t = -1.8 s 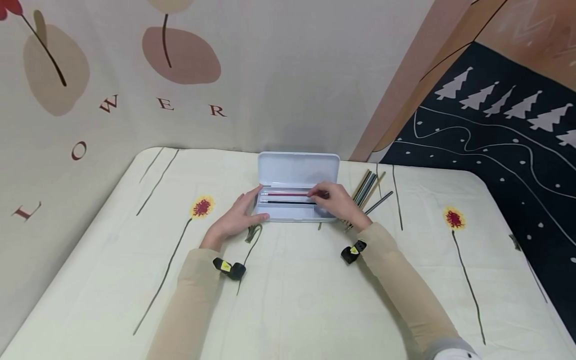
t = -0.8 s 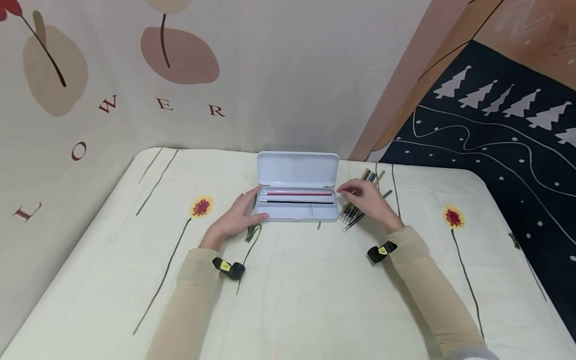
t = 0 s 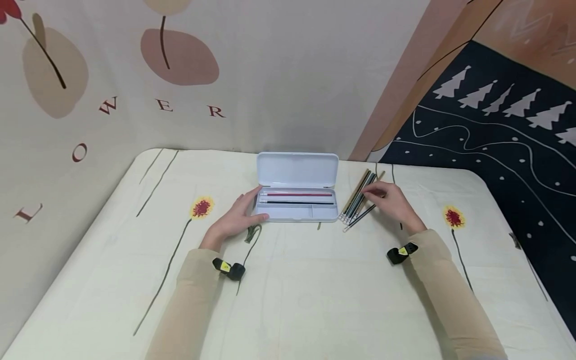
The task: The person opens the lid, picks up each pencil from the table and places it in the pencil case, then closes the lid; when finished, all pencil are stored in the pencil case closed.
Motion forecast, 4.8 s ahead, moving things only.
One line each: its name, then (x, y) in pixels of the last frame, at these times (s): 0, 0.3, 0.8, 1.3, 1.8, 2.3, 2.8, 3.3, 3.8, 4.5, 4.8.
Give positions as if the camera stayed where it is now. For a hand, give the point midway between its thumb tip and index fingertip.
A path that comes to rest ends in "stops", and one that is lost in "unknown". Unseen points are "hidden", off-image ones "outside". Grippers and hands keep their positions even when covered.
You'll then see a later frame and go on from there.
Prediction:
dark blue pencil: (367, 211) (367, 211) (368, 211) (366, 213) (365, 217) (364, 217) (361, 215) (356, 210) (347, 203) (328, 196) (318, 194)
right hand: (357, 192) (363, 193) (365, 197) (363, 207) (361, 212) (362, 214) (359, 213) (353, 210) (345, 204) (329, 198) (319, 195)

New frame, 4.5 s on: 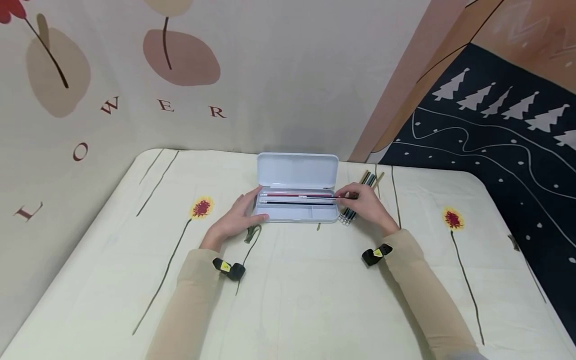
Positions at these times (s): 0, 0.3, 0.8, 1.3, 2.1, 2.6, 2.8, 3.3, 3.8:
dark blue pencil: (328, 197) (318, 195) (298, 195) (289, 195) (293, 199) stops
right hand: (329, 199) (319, 196) (298, 196) (287, 196) (291, 196) (306, 193) (314, 193) (333, 195) (348, 194)

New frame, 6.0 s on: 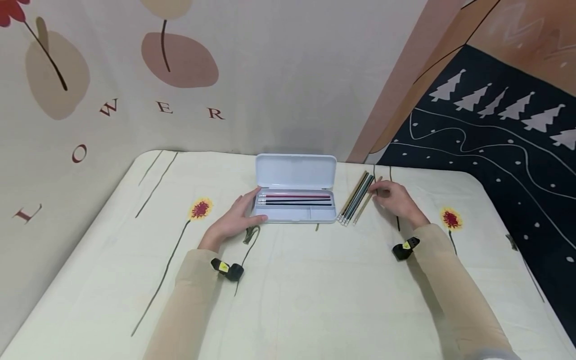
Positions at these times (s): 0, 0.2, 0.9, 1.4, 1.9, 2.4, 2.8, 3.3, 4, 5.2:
yellow pencil: (367, 202) (369, 204) (360, 221) (355, 225) (343, 225) (328, 210) (311, 199) (294, 196) stops
right hand: (365, 194) (365, 197) (361, 214) (356, 220) (345, 222) (332, 211) (322, 201) (302, 197) (304, 196) (357, 193)

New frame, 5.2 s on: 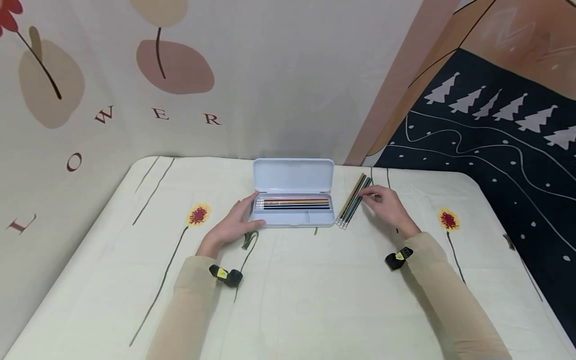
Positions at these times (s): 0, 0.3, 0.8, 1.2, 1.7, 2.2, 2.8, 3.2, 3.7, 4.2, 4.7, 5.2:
black patterned pencil: (357, 204) (357, 204) (359, 205) (358, 211) (354, 219) (347, 227) (332, 216) (314, 208) (292, 205) stops
right hand: (354, 196) (356, 195) (356, 196) (355, 201) (352, 210) (347, 220) (335, 214) (319, 208) (296, 204) (300, 201) (322, 198) (345, 197)

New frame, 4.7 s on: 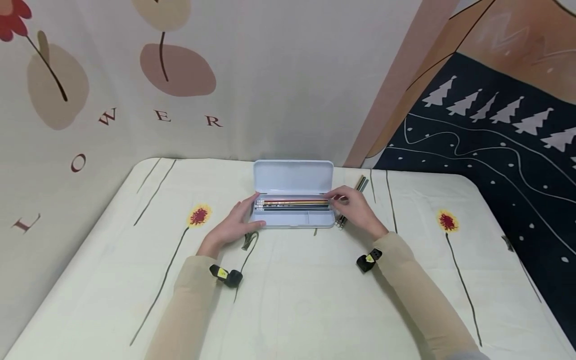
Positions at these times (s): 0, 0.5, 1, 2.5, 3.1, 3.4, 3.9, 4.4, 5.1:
teal pencil: (363, 187) (363, 187) (363, 187) (352, 222) (340, 228) (334, 226) (320, 213) (307, 207) (292, 207)
right hand: (322, 199) (345, 198) (354, 195) (349, 213) (344, 222) (339, 223) (325, 214) (314, 208) (297, 208)

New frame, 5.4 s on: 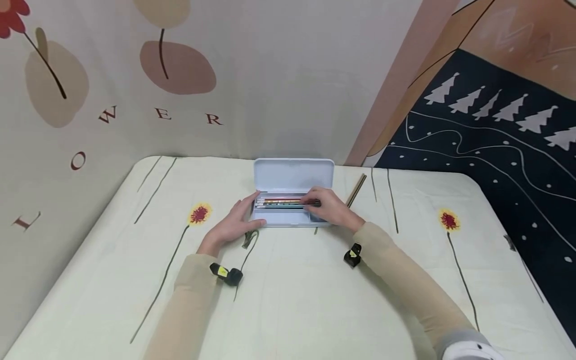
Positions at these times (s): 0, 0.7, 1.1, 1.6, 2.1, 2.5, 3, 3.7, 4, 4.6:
black pencil: (355, 196) (355, 196) (355, 196) (355, 196) (355, 196) (355, 196) (350, 200) (344, 211) (341, 217) (333, 221)
right hand: (294, 207) (302, 204) (314, 201) (332, 196) (348, 194) (354, 190) (350, 191) (351, 205) (351, 212) (345, 216)

